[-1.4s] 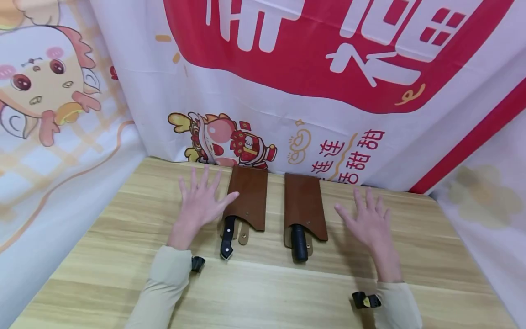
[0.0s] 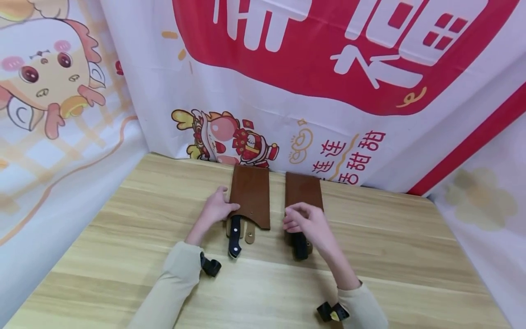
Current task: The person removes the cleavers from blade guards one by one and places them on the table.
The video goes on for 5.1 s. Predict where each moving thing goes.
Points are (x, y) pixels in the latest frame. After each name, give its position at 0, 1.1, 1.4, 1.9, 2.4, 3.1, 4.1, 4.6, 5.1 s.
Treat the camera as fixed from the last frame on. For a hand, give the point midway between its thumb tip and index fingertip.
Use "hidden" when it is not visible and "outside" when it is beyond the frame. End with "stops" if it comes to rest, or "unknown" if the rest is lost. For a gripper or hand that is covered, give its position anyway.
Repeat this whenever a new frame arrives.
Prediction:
brown leather blade guard: (250, 194) (257, 184) (246, 172) (241, 174) (248, 172) (259, 171) (255, 167) (241, 162) (236, 160)
silver cleaver with riveted handle: (235, 232) (263, 225) (267, 218) (282, 209) (296, 196) (312, 188) (314, 182) (314, 175) (315, 174)
left hand: (229, 196) (245, 192) (227, 172) (212, 163) (218, 167) (235, 171) (229, 168) (216, 167) (210, 165)
right hand: (282, 210) (259, 230) (267, 225) (287, 213) (311, 193) (326, 186) (341, 181) (354, 180) (360, 181)

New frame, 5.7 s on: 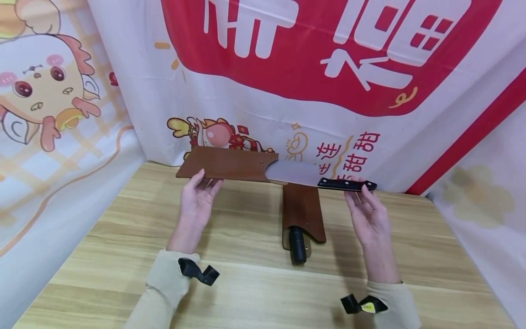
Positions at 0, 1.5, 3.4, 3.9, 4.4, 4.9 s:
brown leather blade guard: (227, 164) (217, 162) (208, 178) (215, 178) (224, 184) (227, 189)
silver cleaver with riveted handle: (311, 176) (308, 177) (305, 171) (312, 178) (297, 185) (288, 193)
left hand: (201, 169) (190, 167) (178, 173) (190, 170) (198, 170) (203, 172)
right hand: (358, 183) (360, 185) (323, 200) (308, 208) (295, 214) (284, 221)

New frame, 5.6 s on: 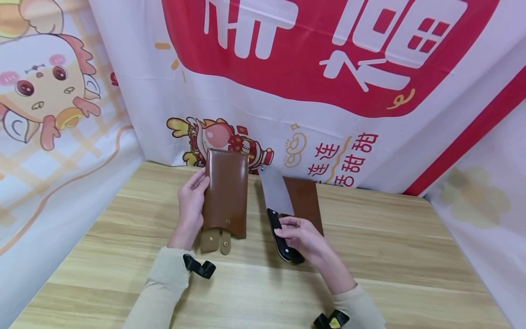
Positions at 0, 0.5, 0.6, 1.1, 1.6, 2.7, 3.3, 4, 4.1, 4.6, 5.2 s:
silver cleaver with riveted handle: (277, 201) (270, 208) (269, 208) (266, 208) (260, 211) (262, 207) stops
left hand: (205, 172) (208, 176) (211, 177) (213, 185) (209, 186) (208, 184) (222, 183) (245, 189) (246, 190) (258, 197) (277, 214)
right hand: (272, 228) (269, 229) (267, 230) (260, 230) (254, 235) (264, 221) (284, 209) (299, 204) (300, 204) (308, 202) (312, 202)

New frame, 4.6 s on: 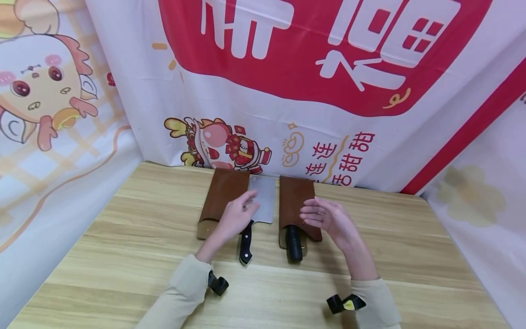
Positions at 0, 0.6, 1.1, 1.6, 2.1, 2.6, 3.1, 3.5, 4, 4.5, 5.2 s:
brown leather blade guard: (294, 203) (294, 203) (294, 203) (294, 203) (294, 203) (294, 203) (294, 203) (294, 203) (295, 201) (292, 191) (281, 185)
black cleaver with round handle: (293, 242) (293, 242) (293, 242) (293, 242) (293, 242) (293, 242) (305, 246) (311, 243) (287, 236) (284, 227) (279, 229)
left hand: (256, 196) (274, 213) (278, 219) (279, 222) (279, 223) (278, 224) (279, 222) (279, 214) (281, 212) (278, 202) (271, 196)
right hand: (305, 201) (309, 200) (304, 205) (300, 211) (296, 220) (292, 233) (290, 239) (290, 241) (288, 242) (288, 235) (283, 231)

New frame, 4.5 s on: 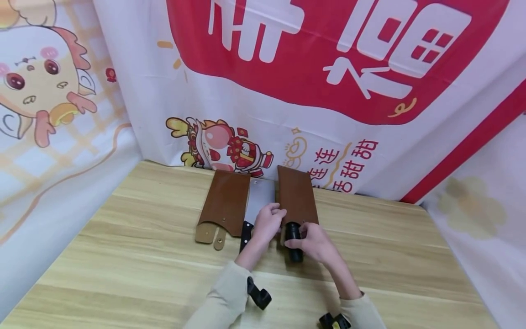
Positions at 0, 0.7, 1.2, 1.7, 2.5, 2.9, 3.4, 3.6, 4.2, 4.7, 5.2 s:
brown leather blade guard: (297, 196) (287, 189) (279, 191) (272, 193) (261, 184) (259, 186) (260, 186) (264, 184) (264, 183) (255, 177) (255, 175)
black cleaver with round handle: (293, 236) (290, 233) (292, 229) (297, 225) (301, 206) (311, 201) (315, 202) (316, 202) (314, 200) (316, 195) (317, 192)
left hand: (279, 206) (273, 200) (264, 195) (264, 199) (256, 192) (263, 196) (268, 197) (268, 197) (264, 193) (254, 188) (252, 186)
right hand: (288, 240) (284, 236) (287, 230) (292, 225) (307, 207) (316, 202) (317, 199) (317, 199) (318, 198) (327, 194) (330, 190)

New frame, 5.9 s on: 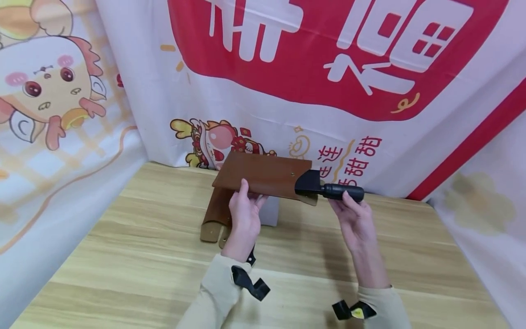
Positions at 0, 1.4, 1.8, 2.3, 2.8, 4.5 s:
brown leather blade guard: (262, 175) (249, 171) (243, 169) (246, 168) (231, 163) (243, 169)
black cleaver with round handle: (325, 189) (321, 186) (315, 187) (318, 187) (319, 181) (350, 182)
left hand: (242, 177) (244, 178) (239, 176) (238, 175) (226, 171) (233, 174)
right hand: (339, 186) (347, 187) (343, 187) (346, 192) (359, 194) (364, 199)

